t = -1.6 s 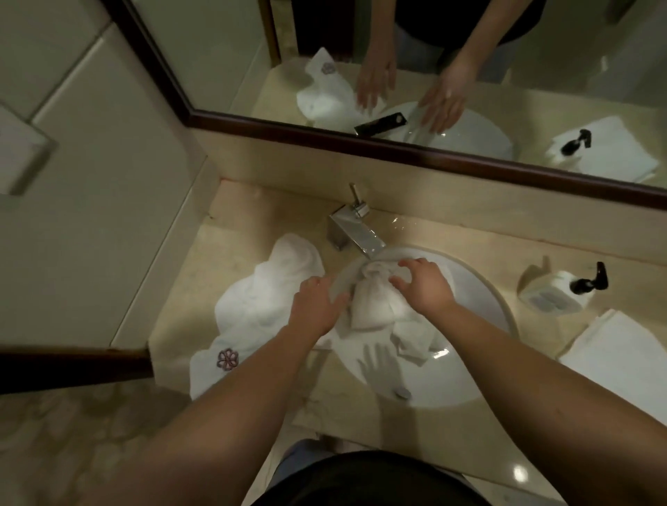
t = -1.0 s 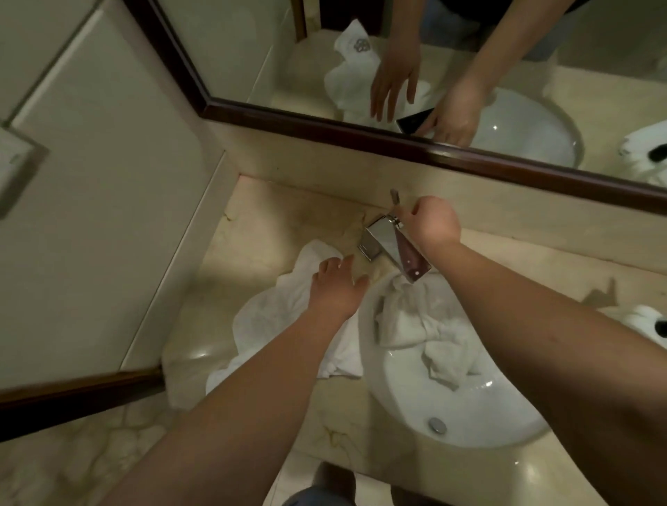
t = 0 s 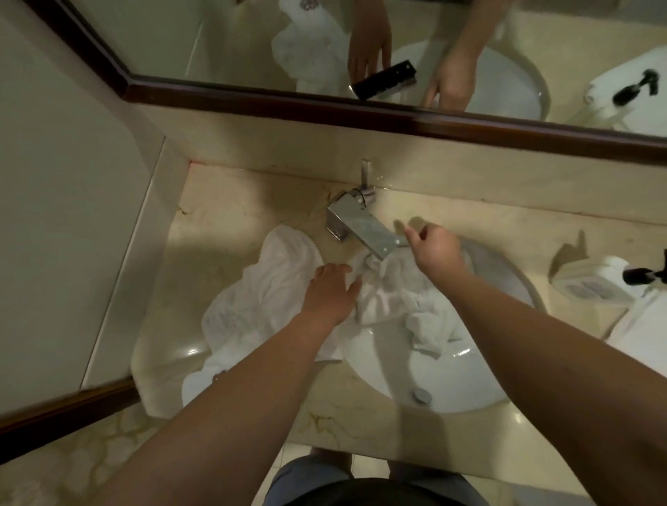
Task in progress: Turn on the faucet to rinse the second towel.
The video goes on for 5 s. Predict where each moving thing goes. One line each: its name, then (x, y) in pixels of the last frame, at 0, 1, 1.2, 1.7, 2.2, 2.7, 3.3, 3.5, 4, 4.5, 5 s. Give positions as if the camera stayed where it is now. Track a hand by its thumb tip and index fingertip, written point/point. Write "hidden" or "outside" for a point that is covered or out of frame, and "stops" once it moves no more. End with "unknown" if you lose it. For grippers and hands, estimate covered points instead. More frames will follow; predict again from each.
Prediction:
wet white towel: (409, 303) (429, 284) (426, 308) (430, 315) (438, 315) (435, 315) (431, 316) (431, 315) (428, 310) (430, 311) (416, 301)
left hand: (359, 280)/(351, 269) (378, 285)/(380, 282) (382, 276)/(385, 282) (417, 273)/(409, 285) (436, 261)/(437, 271) (412, 257)/(411, 269) (409, 266)/(415, 274) (413, 258)/(417, 274) (408, 260)/(407, 268) (404, 270)/(403, 283) (375, 278)/(371, 291)
right hand: (410, 229)/(420, 253) (391, 286)/(384, 270) (393, 280)/(392, 275) (425, 259)/(424, 263) (447, 254)/(442, 246) (441, 265)/(441, 279) (429, 261)/(425, 269) (435, 252)/(432, 262) (427, 262)/(430, 265) (423, 261)/(431, 275) (431, 244)/(426, 250)

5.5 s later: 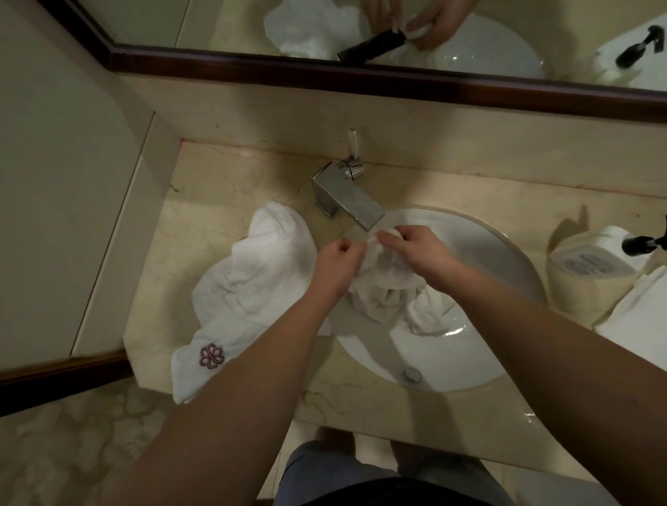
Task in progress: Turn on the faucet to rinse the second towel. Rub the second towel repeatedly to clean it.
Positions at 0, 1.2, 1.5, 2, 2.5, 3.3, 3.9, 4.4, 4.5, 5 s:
wet white towel: (392, 286) (388, 253) (381, 250) (373, 244) (369, 248) (390, 255) (439, 260) (471, 257) (466, 264) (487, 265)
left hand: (364, 242)/(363, 257) (311, 219)/(306, 216) (293, 215)/(301, 251) (302, 219)/(309, 239) (304, 236)/(313, 255) (314, 233)/(316, 254) (418, 154)/(408, 208) (517, 124)/(521, 160) (530, 138)/(533, 168) (504, 250)/(452, 262)
right hand: (377, 232)/(385, 249) (412, 182)/(413, 188) (396, 171)/(396, 182) (375, 118)/(380, 128) (359, 130)/(362, 148) (413, 218)/(419, 225) (538, 186)/(516, 200) (594, 137)/(548, 163) (542, 171)/(504, 182) (547, 197)/(528, 197)

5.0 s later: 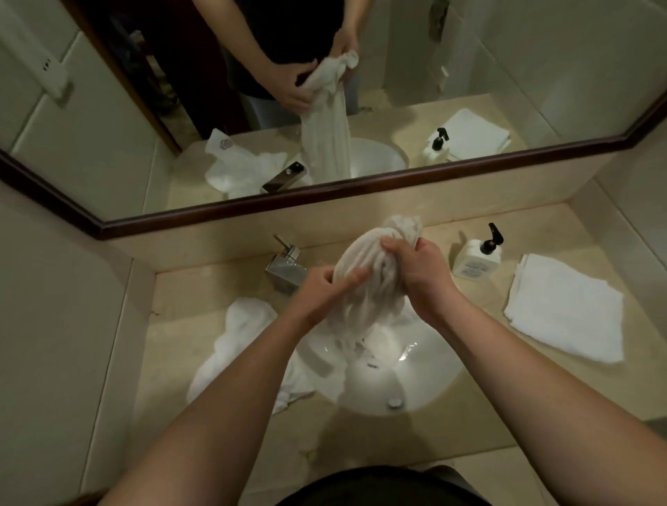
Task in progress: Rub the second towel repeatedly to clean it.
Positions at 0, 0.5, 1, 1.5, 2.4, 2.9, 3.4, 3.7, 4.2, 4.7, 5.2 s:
wet white towel: (373, 284) (390, 282) (400, 294) (423, 301) (422, 296) (439, 303) (440, 328) (440, 333) (435, 343) (434, 341) (410, 337)
left hand: (374, 271)/(359, 289) (376, 246)/(378, 259) (347, 247)/(352, 257) (396, 249)/(405, 265) (396, 245)/(404, 261) (425, 238)/(438, 260) (417, 239)/(434, 257) (412, 229)/(427, 246) (404, 240)/(422, 258) (393, 229)/(416, 251) (371, 231)/(409, 269)
right hand: (384, 238)/(377, 241) (400, 231)/(395, 232) (428, 254)/(427, 259) (439, 244)/(430, 269) (430, 242)/(422, 267) (444, 222)/(434, 251) (437, 227)/(426, 252) (426, 224)/(422, 250) (417, 246)/(413, 285) (417, 221)/(406, 267) (396, 224)/(388, 266)

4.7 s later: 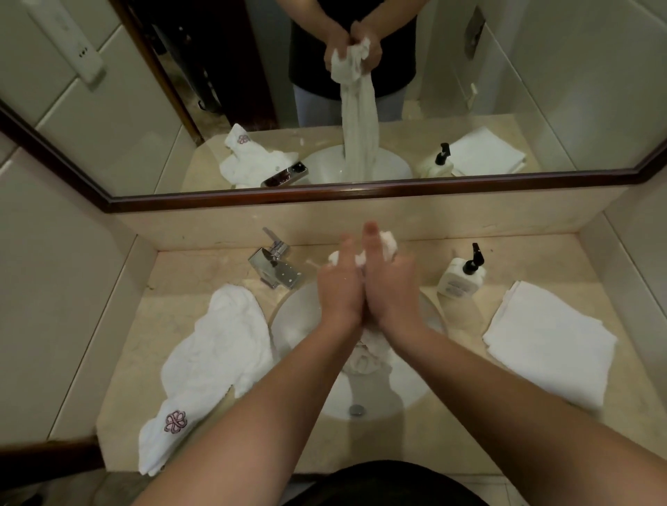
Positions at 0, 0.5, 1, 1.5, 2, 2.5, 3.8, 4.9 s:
wet white towel: (367, 346) (342, 338) (291, 363) (298, 355) (305, 350) (270, 373) (292, 350) (277, 354)
left hand: (348, 233)/(371, 258) (320, 230)/(357, 273) (289, 227)/(323, 270) (291, 242)/(305, 283) (305, 256)/(312, 300) (288, 247)/(307, 284) (292, 257)/(304, 306) (302, 232)/(322, 270)
right hand: (360, 226)/(352, 271) (344, 227)/(334, 267) (314, 246)/(295, 291) (319, 243)/(306, 291) (337, 253)/(320, 299) (298, 267)/(284, 316) (317, 254)/(301, 294) (315, 245)/(298, 287)

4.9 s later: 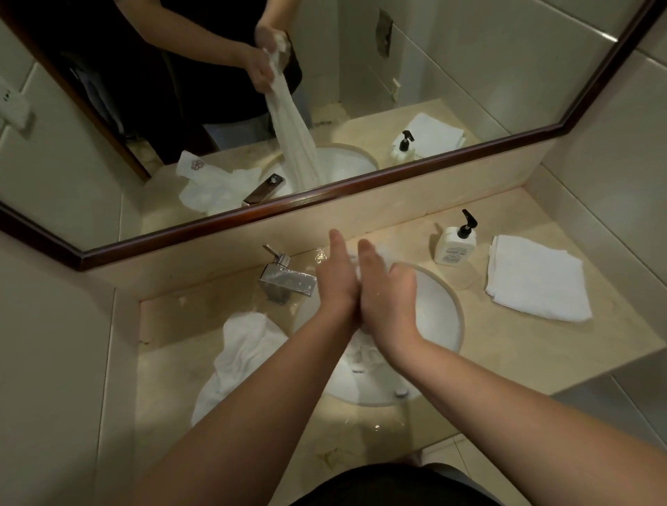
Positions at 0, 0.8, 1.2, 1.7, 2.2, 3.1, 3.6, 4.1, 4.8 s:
wet white towel: (362, 346) (377, 297) (374, 314) (373, 323) (369, 321) (385, 310) (392, 296) (397, 325) (394, 320)
left hand: (347, 227)/(371, 259) (353, 243)/(367, 266) (333, 274)/(345, 296) (355, 319)/(352, 330) (345, 317)/(347, 321) (341, 274)/(347, 301) (357, 245)/(367, 278) (383, 244)/(399, 263) (367, 231)/(390, 257)
right hand: (372, 233)/(371, 275) (388, 221)/(388, 256) (387, 283)/(387, 286) (386, 308)/(393, 318) (390, 309)/(389, 318) (420, 276)/(416, 289) (402, 233)/(400, 255) (408, 226)/(398, 262) (387, 220)/(380, 256)

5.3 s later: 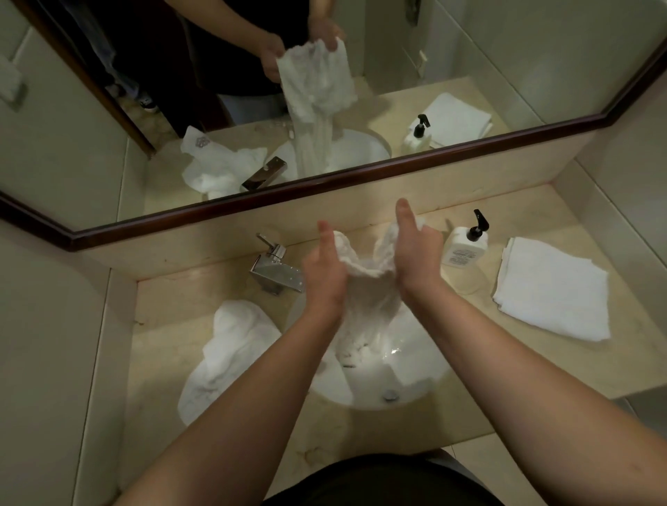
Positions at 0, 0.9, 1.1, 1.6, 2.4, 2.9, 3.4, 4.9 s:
wet white towel: (369, 292) (355, 322) (369, 320) (350, 318) (378, 331) (368, 345) (371, 347) (356, 349)
left hand: (327, 219)/(355, 252) (326, 205)/(355, 236) (342, 208)/(368, 243) (330, 207)/(358, 240) (360, 207)/(377, 250) (345, 218)/(378, 251) (348, 218)/(369, 266) (338, 211)/(364, 256)
right hand: (402, 199)/(391, 234) (355, 227)/(344, 253) (369, 215)/(357, 240) (356, 230)/(343, 257) (395, 219)/(385, 246) (385, 242)/(371, 280) (394, 233)/(375, 260) (374, 225)/(359, 258)

